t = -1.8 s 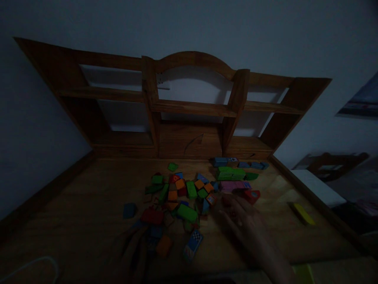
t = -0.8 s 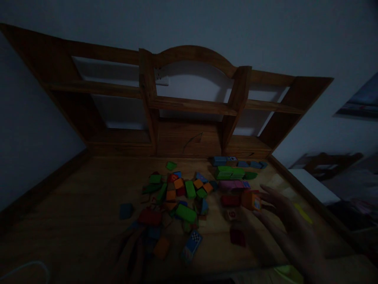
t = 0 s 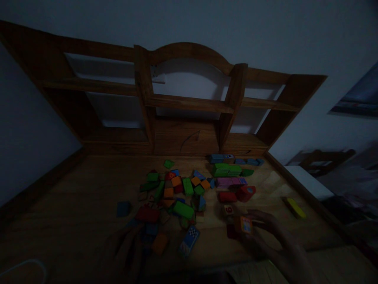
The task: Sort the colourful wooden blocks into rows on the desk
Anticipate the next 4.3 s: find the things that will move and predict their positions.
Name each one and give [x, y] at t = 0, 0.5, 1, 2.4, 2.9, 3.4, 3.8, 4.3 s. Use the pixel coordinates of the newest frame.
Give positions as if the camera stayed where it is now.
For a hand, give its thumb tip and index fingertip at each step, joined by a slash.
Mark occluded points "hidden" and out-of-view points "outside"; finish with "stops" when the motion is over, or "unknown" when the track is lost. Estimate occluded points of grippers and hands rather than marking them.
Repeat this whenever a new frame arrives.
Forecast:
orange cube with pale blue picture: [243, 226] [243, 225] [243, 225] [245, 251] [244, 250] [243, 236] [247, 242] [241, 248]
right hand: [249, 235]/[249, 216] [248, 234]/[248, 217] [249, 232]/[248, 217] [255, 261]/[241, 244] [252, 259]/[240, 242] [247, 245]/[238, 227] [250, 251]/[239, 233] [246, 260]/[235, 244]

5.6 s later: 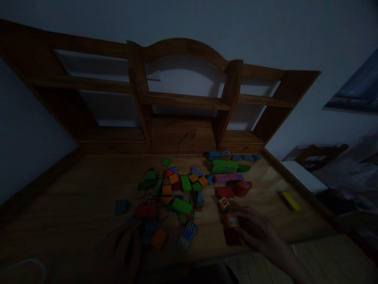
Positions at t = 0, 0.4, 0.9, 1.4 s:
right hand: [240, 229]/[232, 214] [242, 247]/[237, 232] [245, 244]/[241, 229] [228, 207]/[220, 205]

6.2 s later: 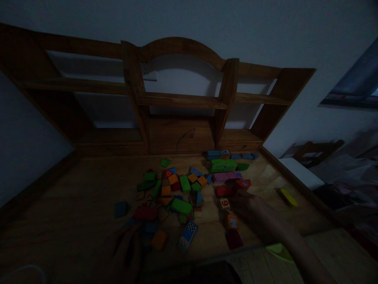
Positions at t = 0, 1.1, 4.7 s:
left hand: [130, 252]/[139, 236] [131, 254]/[139, 236] [154, 222]/[135, 207]
right hand: [235, 206]/[231, 211] [243, 228]/[237, 229] unknown

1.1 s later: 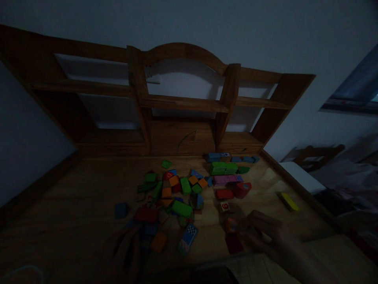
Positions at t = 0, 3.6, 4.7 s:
left hand: [130, 257]/[139, 239] [154, 224]/[136, 208] [205, 186]/[199, 179]

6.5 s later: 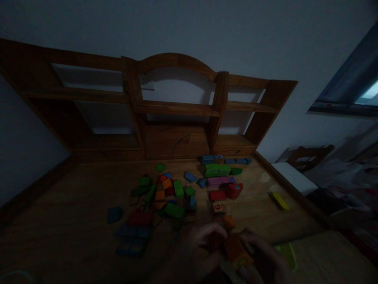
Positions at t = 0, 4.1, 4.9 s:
orange cube with green picture: [239, 254] [240, 221] [240, 221]
left hand: [228, 259]/[229, 242] [157, 206]/[160, 195] [163, 196]/[156, 195]

